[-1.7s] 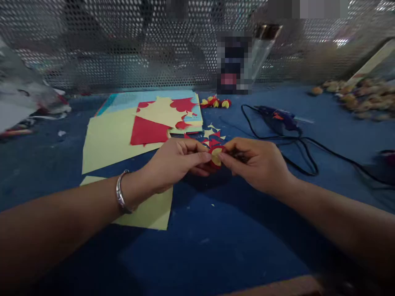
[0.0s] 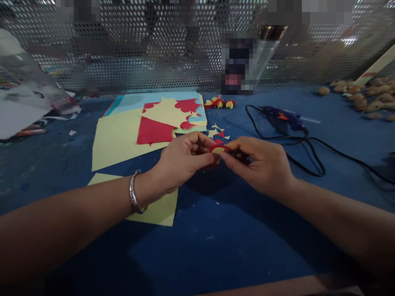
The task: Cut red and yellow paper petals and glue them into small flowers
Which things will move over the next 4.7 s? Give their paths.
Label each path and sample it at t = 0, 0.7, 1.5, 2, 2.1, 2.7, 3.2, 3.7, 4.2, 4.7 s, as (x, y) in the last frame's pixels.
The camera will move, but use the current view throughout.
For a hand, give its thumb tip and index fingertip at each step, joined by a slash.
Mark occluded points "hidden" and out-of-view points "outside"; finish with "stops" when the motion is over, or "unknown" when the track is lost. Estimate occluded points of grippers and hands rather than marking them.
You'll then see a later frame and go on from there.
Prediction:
small red and yellow paper flower: (218, 150) (223, 154) (222, 151) (224, 151) (221, 147) (213, 143) (205, 127) (208, 132) stops
blue hot glue gun: (286, 118) (286, 118) (286, 118) (286, 118) (286, 118) (286, 118) (286, 118) (286, 118) (289, 112) (286, 106)
left hand: (223, 157)/(214, 147) (218, 160)/(217, 148) (226, 163)/(210, 142) (216, 158)/(222, 155) (213, 155)/(218, 149) (205, 147)/(210, 140) (202, 137)/(204, 129) (206, 140)/(207, 132) stops
right hand: (221, 154)/(224, 160) (226, 151)/(227, 159) (218, 156)/(232, 167) (219, 155)/(231, 167) (228, 141)/(234, 156) (248, 155)/(256, 158) (261, 160)/(264, 161) (290, 119)/(304, 122) (279, 119)/(300, 114) unknown

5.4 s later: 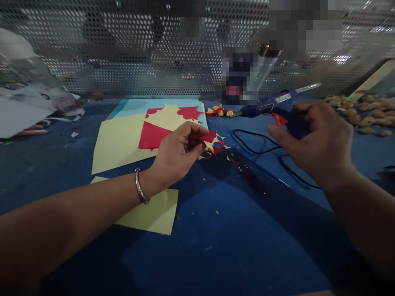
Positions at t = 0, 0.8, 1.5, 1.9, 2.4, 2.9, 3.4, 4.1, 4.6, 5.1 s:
small red and yellow paper flower: (209, 139) (211, 140) (211, 140) (210, 140) (209, 140) (209, 139) (207, 143) (209, 147) (211, 150) (216, 157)
blue hot glue gun: (278, 104) (262, 116) (264, 115) (262, 115) (262, 115) (262, 116) (262, 114) (273, 129) (273, 131) (273, 134)
left hand: (201, 147)/(208, 135) (207, 148)/(210, 135) (207, 149)/(210, 137) (207, 149)/(210, 136) (206, 147)/(209, 135) (210, 146)/(207, 138) (210, 147)/(204, 144) (209, 154)/(206, 145) (211, 156)/(207, 148) (215, 164)/(215, 155)
right hand: (269, 127)/(287, 120) (256, 140)/(272, 124) (259, 139)/(272, 124) (261, 138)/(272, 127) (260, 137)/(272, 125) (261, 137)/(273, 126) (259, 135)/(273, 127) (264, 132)/(281, 137) (248, 141)/(250, 129) (223, 162)/(222, 162)

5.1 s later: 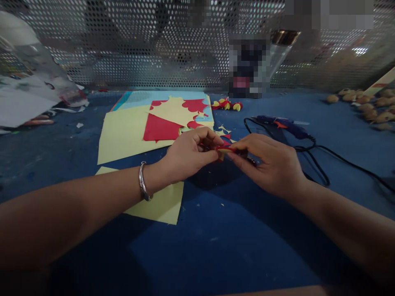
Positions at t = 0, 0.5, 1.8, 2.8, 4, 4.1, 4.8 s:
left hand: (222, 156)/(222, 147) (229, 156)/(227, 148) (233, 146)/(219, 143) (233, 148)/(220, 141) (231, 163)/(223, 144) (233, 165)/(225, 146) (229, 151)/(222, 148)
right hand: (231, 155)/(229, 154) (233, 155)/(231, 156) (229, 157)/(230, 159) (225, 162)/(228, 159) (235, 153)/(230, 155) stops

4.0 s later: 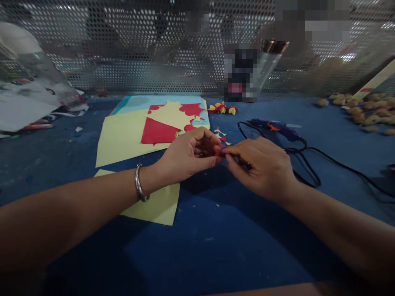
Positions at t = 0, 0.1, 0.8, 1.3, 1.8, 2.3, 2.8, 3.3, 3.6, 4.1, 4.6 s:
small red and yellow paper flower: (219, 153) (220, 154) (217, 157) (217, 157) (213, 155) (216, 152) (216, 147) (213, 153) (212, 157) (205, 148) (208, 154)
blue hot glue gun: (278, 127) (278, 127) (278, 127) (278, 127) (278, 127) (278, 127) (278, 127) (275, 126) (276, 125) (258, 116) (248, 123)
left hand: (225, 165)/(217, 147) (226, 166)/(219, 148) (223, 153)/(216, 150) (221, 154)/(216, 149) (208, 150)/(214, 148) (216, 157)/(221, 150) (212, 148)/(208, 143) (212, 147)/(211, 149) (211, 151)/(211, 154) (200, 141)/(202, 142) (203, 148)/(204, 147)
right hand: (228, 156)/(224, 157) (227, 157)/(224, 159) (229, 156)/(223, 158) (228, 158)/(223, 161) (226, 160)/(221, 162) (227, 159)/(222, 160) (227, 157)/(223, 155) (264, 126)/(284, 125) (268, 126)/(287, 123) (253, 133)/(273, 119) (247, 139)/(265, 123)

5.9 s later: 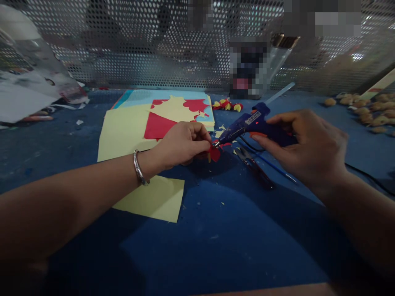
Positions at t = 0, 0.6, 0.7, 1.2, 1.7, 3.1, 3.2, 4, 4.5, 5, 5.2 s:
small red and yellow paper flower: (214, 154) (213, 154) (214, 154) (213, 154) (213, 153) (224, 142) (226, 144) (230, 145) (232, 149) (231, 147) (229, 147)
blue hot glue gun: (250, 122) (251, 121) (252, 121) (252, 120) (253, 119) (290, 126) stops
left hand: (211, 148)/(209, 144) (210, 148)/(210, 144) (210, 148)/(209, 144) (209, 147)/(210, 145) (209, 145)/(211, 144) (218, 137)/(213, 137) (219, 137)/(214, 138) (228, 146)/(221, 146) (237, 156)/(227, 151) (237, 154)/(221, 145) (231, 152)/(218, 142)
right hand: (252, 137)/(268, 124) (254, 136)/(269, 124) (254, 136)/(269, 124) (255, 136)/(269, 125) (255, 134)/(270, 123) (277, 119)/(285, 119) (264, 123)/(269, 123) (236, 149)/(238, 156) (236, 151)/(237, 159) (238, 148)/(234, 159) (236, 150)/(232, 158)

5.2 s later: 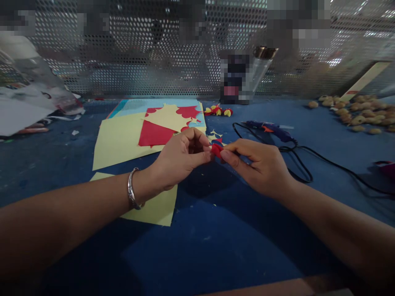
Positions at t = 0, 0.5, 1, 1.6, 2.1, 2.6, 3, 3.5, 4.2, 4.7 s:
small red and yellow paper flower: (217, 150) (218, 147) (229, 139) (223, 147) (222, 148) (221, 149) (220, 152) (219, 156) (219, 158) (215, 164)
red paper scrap: hidden hidden hidden (192, 145) (189, 150) (202, 136) (211, 155) (213, 155) (201, 144) (201, 144)
left hand: (219, 156)/(207, 147) (224, 156)/(212, 149) (201, 146)/(204, 145) (192, 149)/(190, 143) (191, 153)/(189, 148) (199, 141)/(196, 138) (216, 144)/(214, 156) (216, 157)/(214, 158) (186, 139)/(189, 136) unknown
right hand: (223, 154)/(221, 161) (222, 154)/(223, 161) (231, 141)/(232, 145) (228, 148)/(228, 150) (227, 149)/(228, 152) (225, 151)/(226, 153) (224, 154)/(224, 157) (222, 156)/(223, 160) (219, 158)/(222, 160) (226, 156)/(229, 159)

